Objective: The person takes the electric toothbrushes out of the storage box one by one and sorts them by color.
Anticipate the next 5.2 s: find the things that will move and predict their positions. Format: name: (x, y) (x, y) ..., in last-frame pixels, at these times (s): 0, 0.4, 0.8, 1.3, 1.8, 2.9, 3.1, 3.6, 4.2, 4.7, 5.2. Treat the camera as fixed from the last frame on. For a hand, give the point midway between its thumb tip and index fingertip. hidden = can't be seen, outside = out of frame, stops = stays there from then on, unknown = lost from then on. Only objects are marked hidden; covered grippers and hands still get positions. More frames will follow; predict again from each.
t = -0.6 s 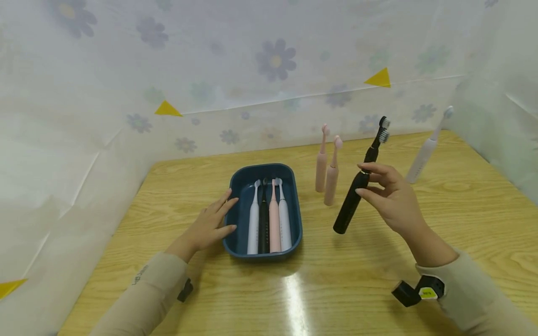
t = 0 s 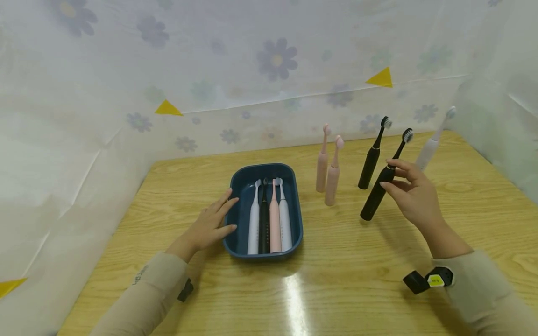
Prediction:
black electric toothbrush: (384, 181) (394, 173) (393, 167) stops
right hand: (387, 172) (396, 165) (395, 158) (394, 158) (392, 162) (393, 164) (394, 164) (398, 158) (396, 159) (404, 162) (400, 167)

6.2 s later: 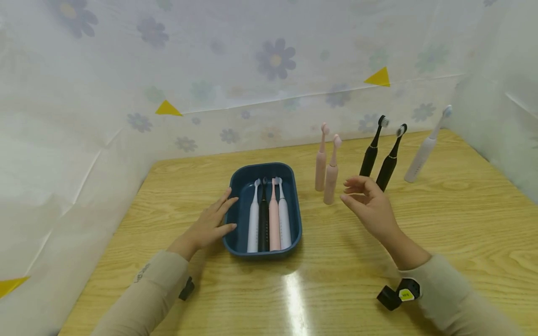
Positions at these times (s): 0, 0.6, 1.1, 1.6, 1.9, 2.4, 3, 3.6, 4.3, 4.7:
right hand: (347, 189) (324, 195) (306, 198) (288, 200) (279, 203) (269, 204) (262, 204) stops

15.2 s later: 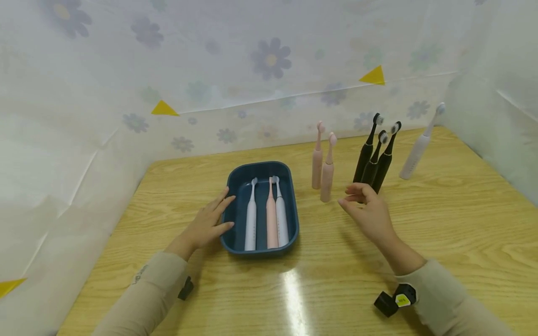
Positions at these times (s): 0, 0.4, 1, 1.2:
right hand: (345, 193) (325, 198) (298, 198) (294, 197)

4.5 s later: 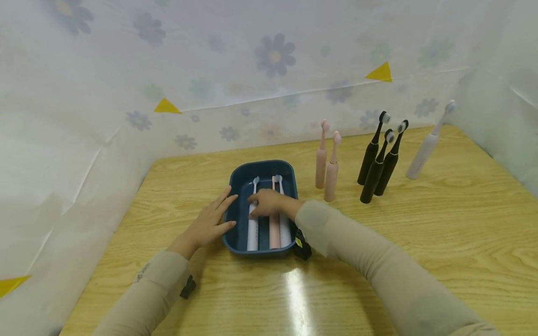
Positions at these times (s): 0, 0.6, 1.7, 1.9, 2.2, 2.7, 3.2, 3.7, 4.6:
white electric toothbrush: (253, 216) (256, 217) (258, 210) (258, 208) (256, 205) (255, 201) (256, 191) (262, 185) (304, 172)
right hand: (250, 209) (252, 211) (253, 202) (253, 200) (251, 196) (250, 193) (252, 184) (258, 180) (305, 170)

